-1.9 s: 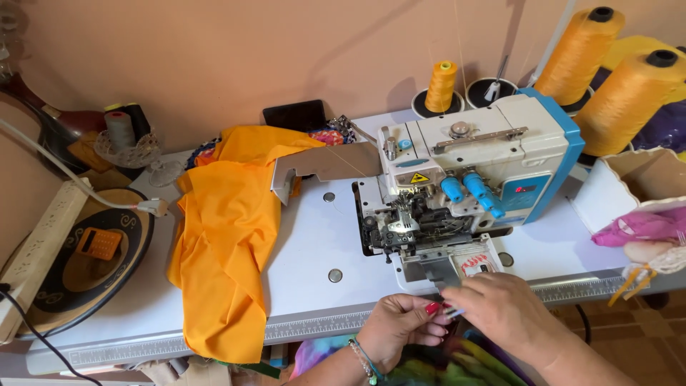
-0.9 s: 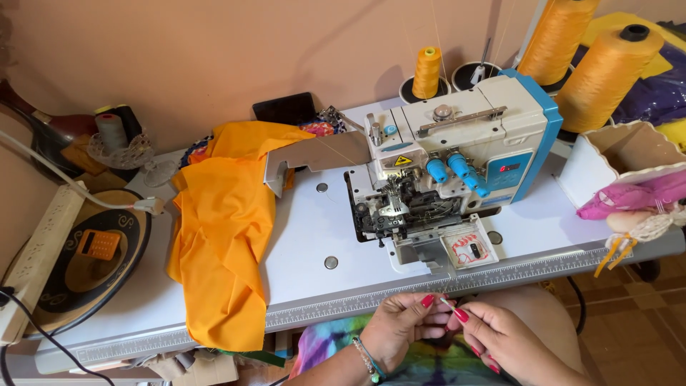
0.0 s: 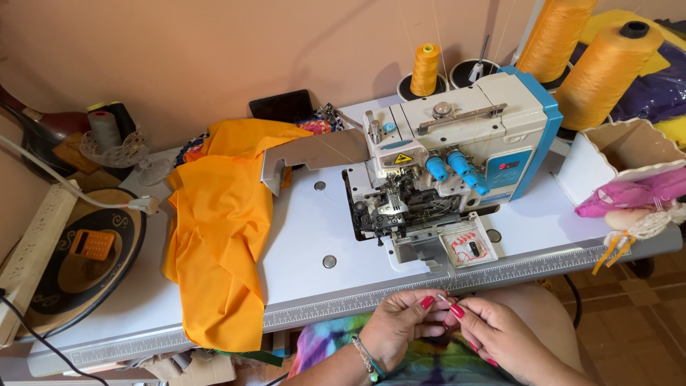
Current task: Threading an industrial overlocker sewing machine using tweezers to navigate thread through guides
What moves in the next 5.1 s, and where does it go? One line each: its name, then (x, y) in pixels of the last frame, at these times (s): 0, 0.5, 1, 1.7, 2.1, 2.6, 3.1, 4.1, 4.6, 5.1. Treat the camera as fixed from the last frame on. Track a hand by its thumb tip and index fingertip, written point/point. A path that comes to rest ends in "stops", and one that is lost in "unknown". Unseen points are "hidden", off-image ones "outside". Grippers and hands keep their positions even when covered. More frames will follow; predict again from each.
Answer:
metal tweezers: (450, 303) (449, 302) (450, 304) (478, 245) (438, 218) stops
orange thread strand: (437, 295) (437, 294) (438, 295) (468, 235) (430, 211) stops
left hand: (431, 300)/(444, 295) (429, 298)/(442, 293) (431, 299)/(444, 295) (345, 271)/(348, 272) (324, 276)/(314, 291) (328, 277)/(317, 291) stops
right hand: (457, 311)/(449, 325) (458, 311)/(447, 322) (457, 312)/(447, 323) (482, 254)/(470, 268) (447, 222)/(444, 242) (440, 223)/(441, 242) stops

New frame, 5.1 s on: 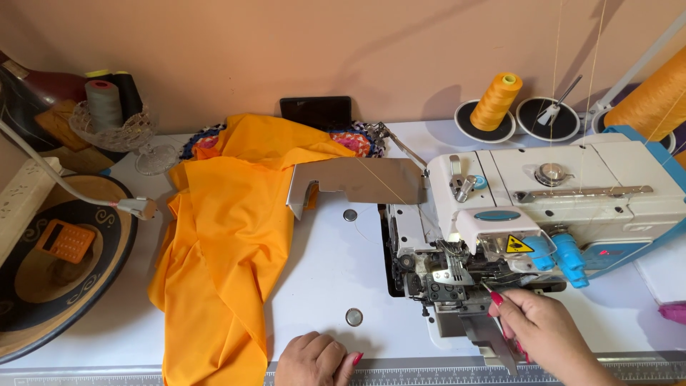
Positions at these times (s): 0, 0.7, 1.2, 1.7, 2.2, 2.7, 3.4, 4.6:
metal tweezers: (491, 292) (492, 289) (491, 290) (488, 290) (488, 290) (492, 290) (525, 328) (602, 374)
left hand: (358, 349)/(335, 360) (357, 349)/(334, 360) (357, 349)/(336, 359) (357, 349)/(336, 359) (359, 350)/(335, 361) (360, 349)/(335, 359) (413, 366)/(426, 358) (471, 366)/(476, 352)
right hand: (500, 302)/(491, 318) (497, 294)/(496, 319) (496, 293)/(497, 318) (494, 295)/(494, 320) (494, 294)/(493, 320) (499, 296)/(495, 319) (531, 330)/(530, 362) outside/(593, 369)

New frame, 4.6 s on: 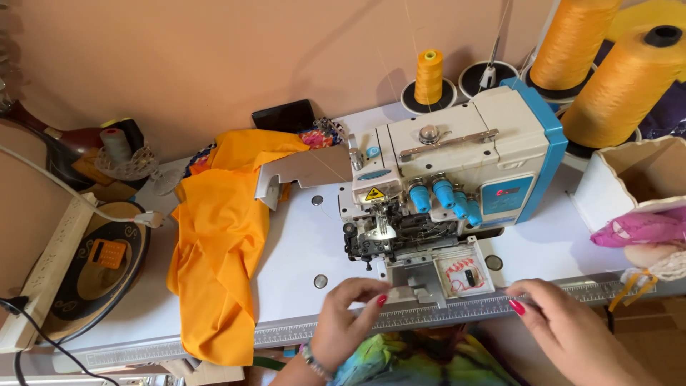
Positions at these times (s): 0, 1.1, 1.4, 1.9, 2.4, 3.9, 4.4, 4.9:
metal tweezers: (517, 298) (429, 256) (433, 248) (446, 249) hidden (547, 291) (517, 310) (495, 310)
left hand: (382, 298)/(389, 287) (333, 298)/(331, 297) (331, 298)/(327, 298) (329, 301)/(323, 300) (328, 303)/(325, 299) (327, 303)/(324, 305) (328, 306)/(327, 307) (349, 308)/(357, 304)
right hand: (526, 312)/(511, 295) (421, 259)/(411, 234) (425, 267)/(409, 254) (442, 255)/(430, 236) (432, 256)/(420, 239) (520, 291)/(526, 298) (478, 307)/(478, 314) (473, 306)/(470, 300)

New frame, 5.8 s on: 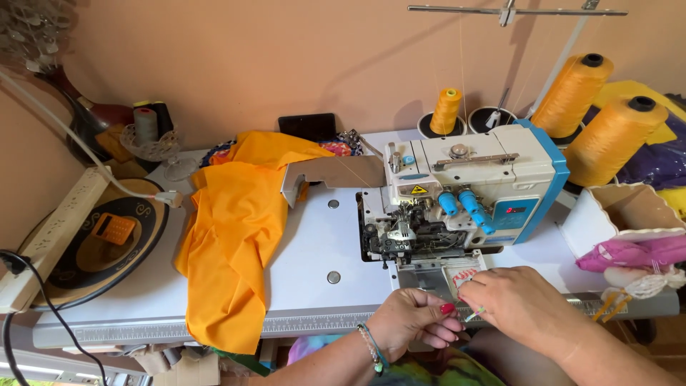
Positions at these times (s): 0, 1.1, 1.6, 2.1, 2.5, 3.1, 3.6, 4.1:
metal tweezers: (475, 314) (462, 320) stops
left hand: (452, 307)/(455, 315) (437, 298)/(457, 310) (448, 307)/(455, 309) stops
right hand: (480, 309)/(484, 308) (468, 329)/(455, 334) (469, 331)/(456, 336) (466, 328)/(455, 337) stops

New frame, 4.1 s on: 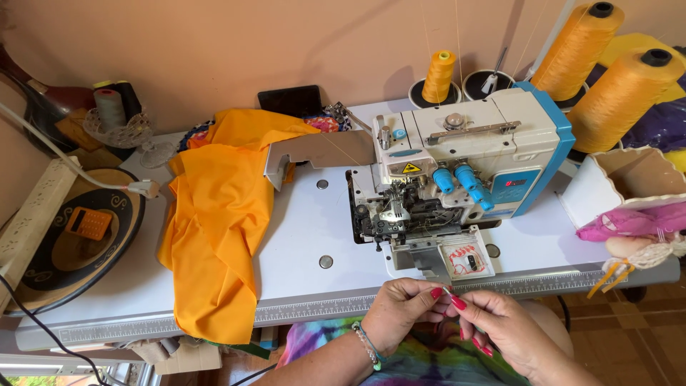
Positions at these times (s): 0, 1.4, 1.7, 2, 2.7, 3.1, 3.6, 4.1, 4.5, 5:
metal tweezers: (452, 297) (515, 237) (445, 235) (431, 231) stops
orange thread strand: (445, 288) hidden (438, 228) (426, 224) stops
left hand: (439, 291)/(451, 292) (301, 267)/(303, 262) (305, 271)/(306, 267) (304, 273)/(306, 268) stops
right hand: (458, 305)/(449, 315) (517, 250)/(509, 244) (451, 242)/(441, 253) (434, 235)/(433, 255) stops

